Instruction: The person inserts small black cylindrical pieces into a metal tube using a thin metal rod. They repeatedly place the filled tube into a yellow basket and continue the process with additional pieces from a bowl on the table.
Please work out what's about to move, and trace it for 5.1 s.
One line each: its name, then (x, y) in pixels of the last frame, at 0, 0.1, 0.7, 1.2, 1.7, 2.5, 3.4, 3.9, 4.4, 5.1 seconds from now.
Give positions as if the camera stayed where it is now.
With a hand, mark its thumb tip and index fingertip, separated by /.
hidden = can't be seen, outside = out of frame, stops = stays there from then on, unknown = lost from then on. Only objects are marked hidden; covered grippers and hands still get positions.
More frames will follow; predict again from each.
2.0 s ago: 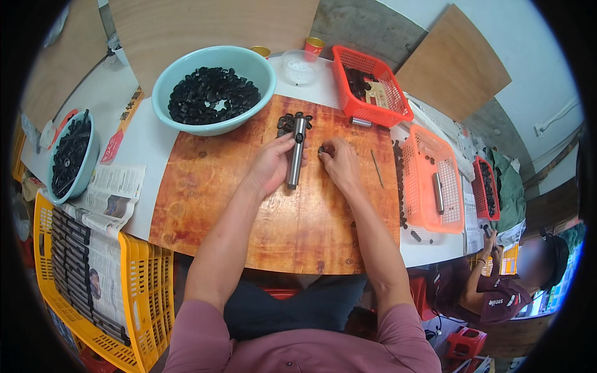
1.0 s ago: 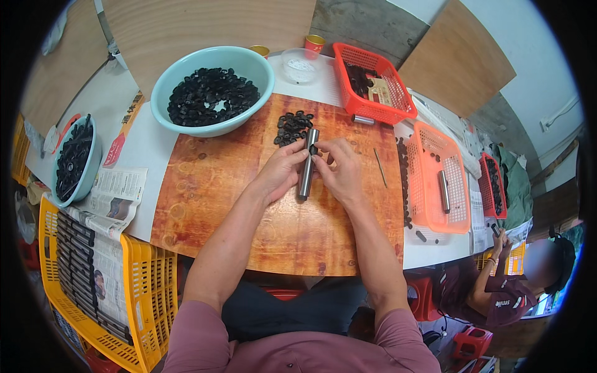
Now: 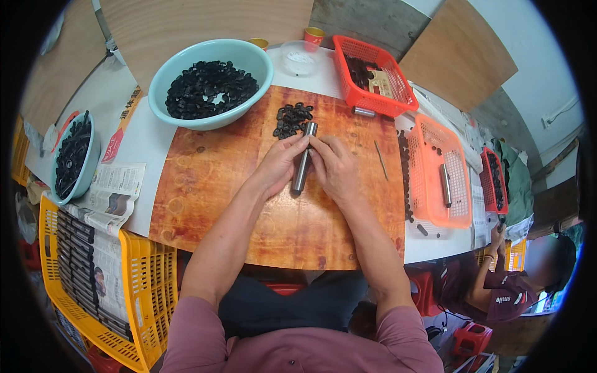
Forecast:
steel tube with black end: (304, 158) (302, 160) (304, 175) (308, 170) (312, 162) (298, 163) (303, 170) (301, 174) (302, 178) (286, 184)
left hand: (306, 137)/(315, 136) (306, 138)/(317, 140) (314, 146)/(324, 160) (319, 148)/(324, 161) (319, 153)/(321, 161) (300, 171)/(300, 157) (303, 179)/(306, 162) (307, 179)/(308, 165) (306, 183)/(308, 169) (289, 162)/(300, 173)
right hand: (314, 151)/(314, 140) (318, 146)/(319, 133) (321, 141)/(319, 134) (329, 138)/(328, 126) (334, 138)/(331, 125) (318, 154)/(315, 142) (319, 170)/(318, 159) (310, 133)/(313, 134) (310, 138)/(316, 139) (331, 123)/(327, 131)

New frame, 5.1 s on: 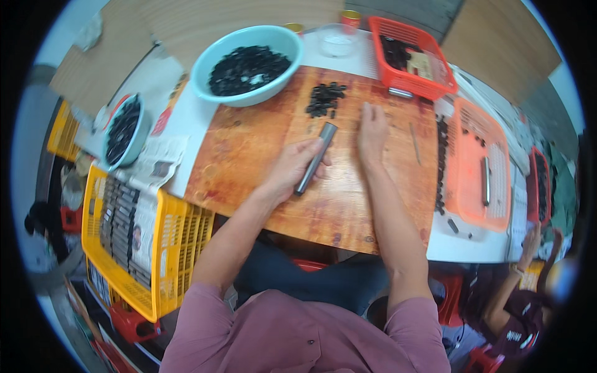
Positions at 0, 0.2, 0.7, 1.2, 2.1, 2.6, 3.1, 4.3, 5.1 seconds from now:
steel tube with black end: (315, 159) (251, 177) (122, 219) (147, 260) (145, 262) (149, 264) hidden hidden hidden
left hand: (319, 138)/(330, 150) (291, 162)/(305, 156) (130, 225)/(121, 209) (146, 262)/(149, 256) (157, 272)/(146, 258) (158, 272)/(148, 258) (152, 273)/(143, 260) (154, 252)/(150, 251) (147, 177)/(151, 163)
right hand: (368, 104)/(366, 112) (367, 111)/(370, 117) (372, 104)/(372, 114) (373, 104)/(375, 115) (372, 105)/(373, 114) (371, 109)/(370, 114) (345, 120)/(348, 124) (426, 108)/(424, 109) (480, 196)/(480, 191)

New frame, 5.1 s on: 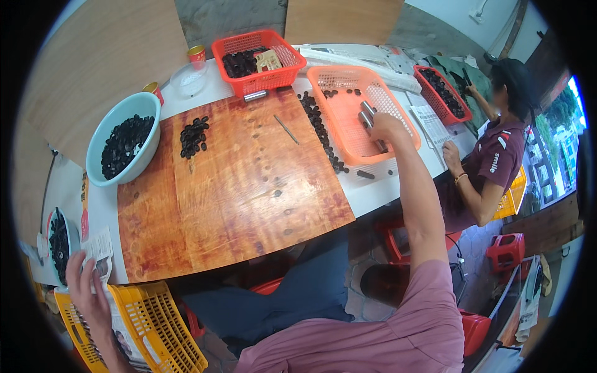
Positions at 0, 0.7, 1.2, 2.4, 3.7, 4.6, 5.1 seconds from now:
steel tube with black end: (376, 121) (281, 196) (214, 178) (218, 175) (220, 172) (195, 165) (208, 167)
left hand: (91, 275)/(88, 261) (274, 184)/(289, 185) (210, 167)/(225, 165) (219, 166)/(230, 162) (210, 164)/(224, 156) (186, 161)/(193, 149) (201, 162)/(208, 152)
right hand: (379, 134)/(378, 130) (318, 201)/(319, 192) (394, 174)/(395, 170) (314, 114)/(313, 110) (253, 166)/(252, 161) (227, 148)/(226, 145) (237, 156)/(234, 148)

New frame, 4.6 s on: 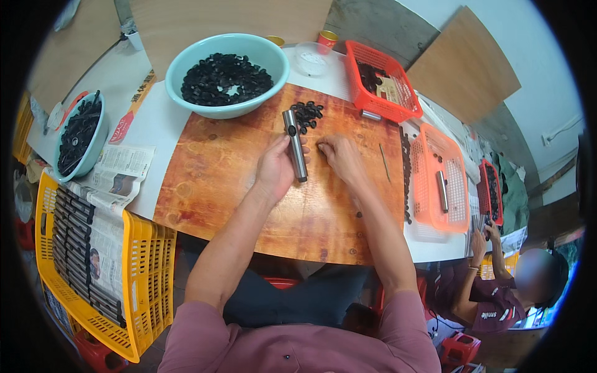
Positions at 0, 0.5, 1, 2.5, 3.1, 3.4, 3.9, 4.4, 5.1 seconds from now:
steel tube with black end: (296, 145) (309, 156) (313, 162) (303, 174) (312, 173) (315, 171) (312, 165) (304, 161) (304, 167)
left hand: (286, 136)/(298, 128) (302, 146)/(311, 141) (310, 151)/(319, 142) (308, 150)/(319, 161) (321, 159)/(327, 166) (322, 162)/(328, 167) (316, 169)/(317, 155) (300, 171)/(307, 154) (304, 176)/(310, 162)
right hand: (325, 146)/(323, 142) (327, 157)/(328, 148) (330, 154)/(332, 142) (321, 150)/(316, 142) (334, 149)/(333, 132) (337, 150)/(336, 132) (334, 150)/(330, 139) (320, 159)/(318, 144) (323, 166)/(319, 152)

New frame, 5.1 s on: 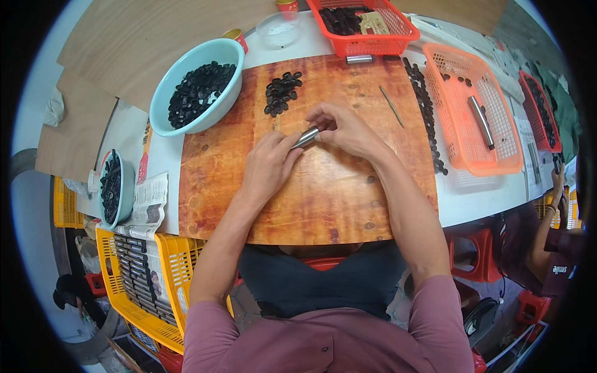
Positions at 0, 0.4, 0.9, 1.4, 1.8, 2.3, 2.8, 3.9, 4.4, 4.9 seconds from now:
steel tube with black end: (297, 143) (296, 145) (296, 149) (291, 138) (249, 170) (147, 297) (173, 295) hidden hidden hidden
left hand: (299, 152)/(299, 135) (301, 151)/(300, 136) (304, 153)/(299, 139) (296, 147)/(292, 134) (250, 175)/(247, 159) (143, 291)/(142, 292) (167, 296)/(154, 300) (163, 299)/(149, 294) (221, 207)/(210, 188) (269, 138)/(250, 116)
right hand: (318, 134)/(310, 120) (300, 103)/(307, 103) (301, 109)/(309, 106) (311, 95)/(316, 98) (330, 80)/(335, 85) (328, 86)/(331, 88) (329, 87)/(332, 89) (321, 99)/(323, 100) (308, 107)/(313, 108) (305, 101)/(311, 105)

